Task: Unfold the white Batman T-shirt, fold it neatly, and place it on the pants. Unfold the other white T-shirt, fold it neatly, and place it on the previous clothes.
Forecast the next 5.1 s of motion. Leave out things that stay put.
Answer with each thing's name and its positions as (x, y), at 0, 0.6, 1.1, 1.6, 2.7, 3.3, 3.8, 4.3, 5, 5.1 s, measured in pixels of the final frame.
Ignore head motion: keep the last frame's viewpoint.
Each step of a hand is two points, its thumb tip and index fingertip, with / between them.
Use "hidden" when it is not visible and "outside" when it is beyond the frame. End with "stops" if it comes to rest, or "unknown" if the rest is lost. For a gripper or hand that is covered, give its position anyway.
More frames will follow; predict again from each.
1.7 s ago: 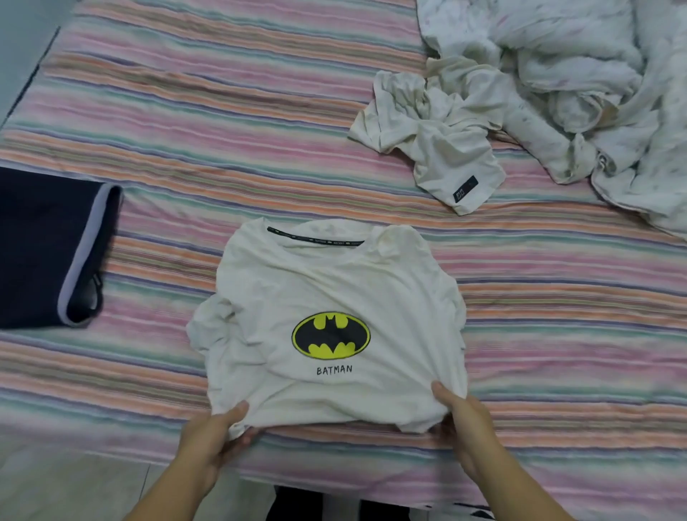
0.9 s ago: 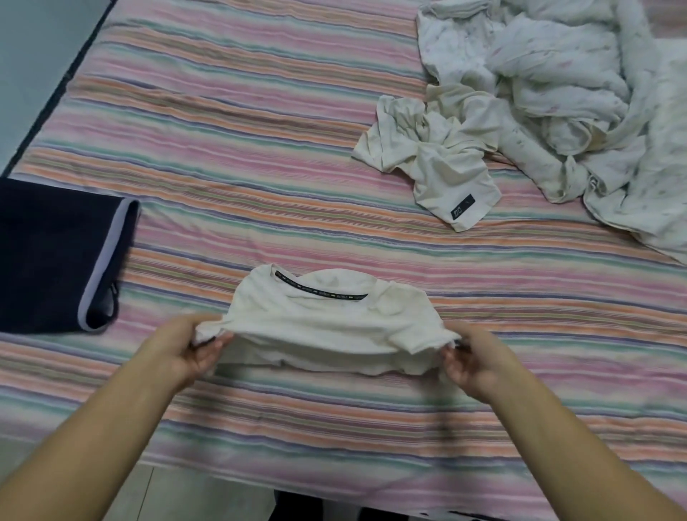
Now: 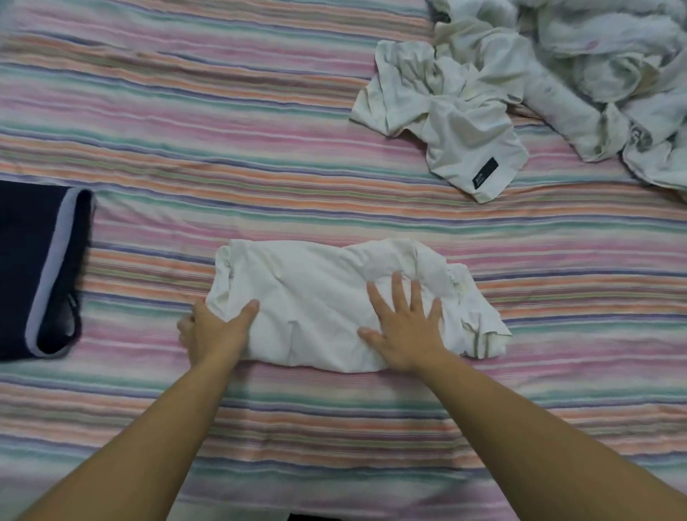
white Batman T-shirt: (343, 307) (409, 294) (392, 308) (374, 308) (5, 263) outside stops
white T-shirt with black label: (449, 107) (449, 107) (449, 107) (449, 107) (449, 107) (449, 107) (449, 107) (438, 105) (418, 212) (411, 234)
left hand: (255, 302)/(206, 302) (426, 296)/(423, 260) (386, 300)/(334, 286) (366, 314)/(347, 290) outside (40, 210)/outside (378, 199)/(357, 147) (483, 188)/(470, 173) (436, 421)/(433, 368) (420, 447)/(412, 423)
right hand: (361, 323)/(371, 279) (469, 295)/(482, 282) (463, 294)/(468, 293) (431, 320)/(440, 291) outside (271, 280)/(315, 247) (461, 343)/(500, 276) (464, 346)/(497, 278) (465, 280)/(468, 286) (432, 299)/(436, 300)

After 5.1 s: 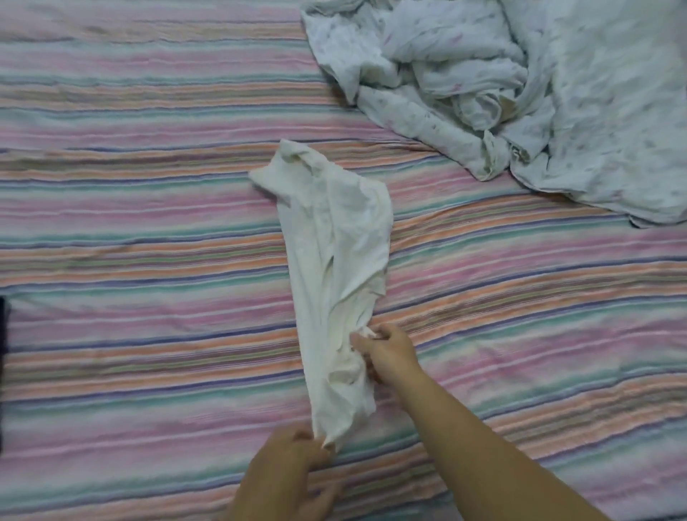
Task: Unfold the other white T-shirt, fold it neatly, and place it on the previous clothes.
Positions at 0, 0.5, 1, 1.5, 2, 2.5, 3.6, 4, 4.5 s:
white T-shirt with black label: (335, 274) (316, 293) (315, 299) (240, 311) (75, 230) outside outside (159, 478) (218, 417)
left hand: (343, 497)/(341, 471) (293, 384)/(262, 369) (255, 406)/(254, 435) outside unknown
right hand: (351, 338)/(360, 336) (295, 487)/(291, 476) (324, 391)/(318, 345) (295, 325)/(302, 311) unknown

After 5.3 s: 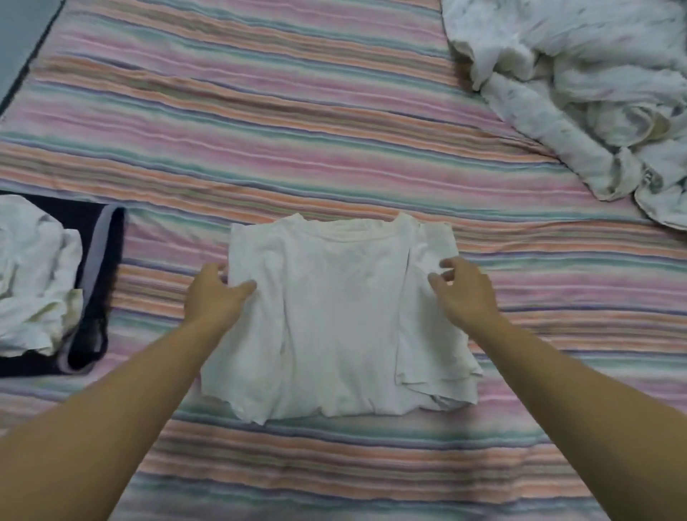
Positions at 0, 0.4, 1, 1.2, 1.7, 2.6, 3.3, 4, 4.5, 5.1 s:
white T-shirt with black label: (341, 320) (343, 320) (345, 353) (349, 330) (344, 270) (396, 254) (421, 272) (97, 241) outside outside
left hand: (257, 281)/(230, 269) (248, 371)/(231, 366) (231, 424)/(221, 419) (210, 375)/(217, 369) (238, 235)/(208, 247) (376, 241)/(369, 223) (394, 265)/(365, 265) (42, 285)/(10, 250) outside outside
right hand: (432, 272)/(441, 264) (433, 351)/(463, 346) (466, 405)/(465, 409) (484, 359)/(484, 360) (435, 250)/(455, 239) (404, 235)/(390, 254) (466, 263)/(459, 278) (167, 202)/(184, 189) outside outside/(48, 232)

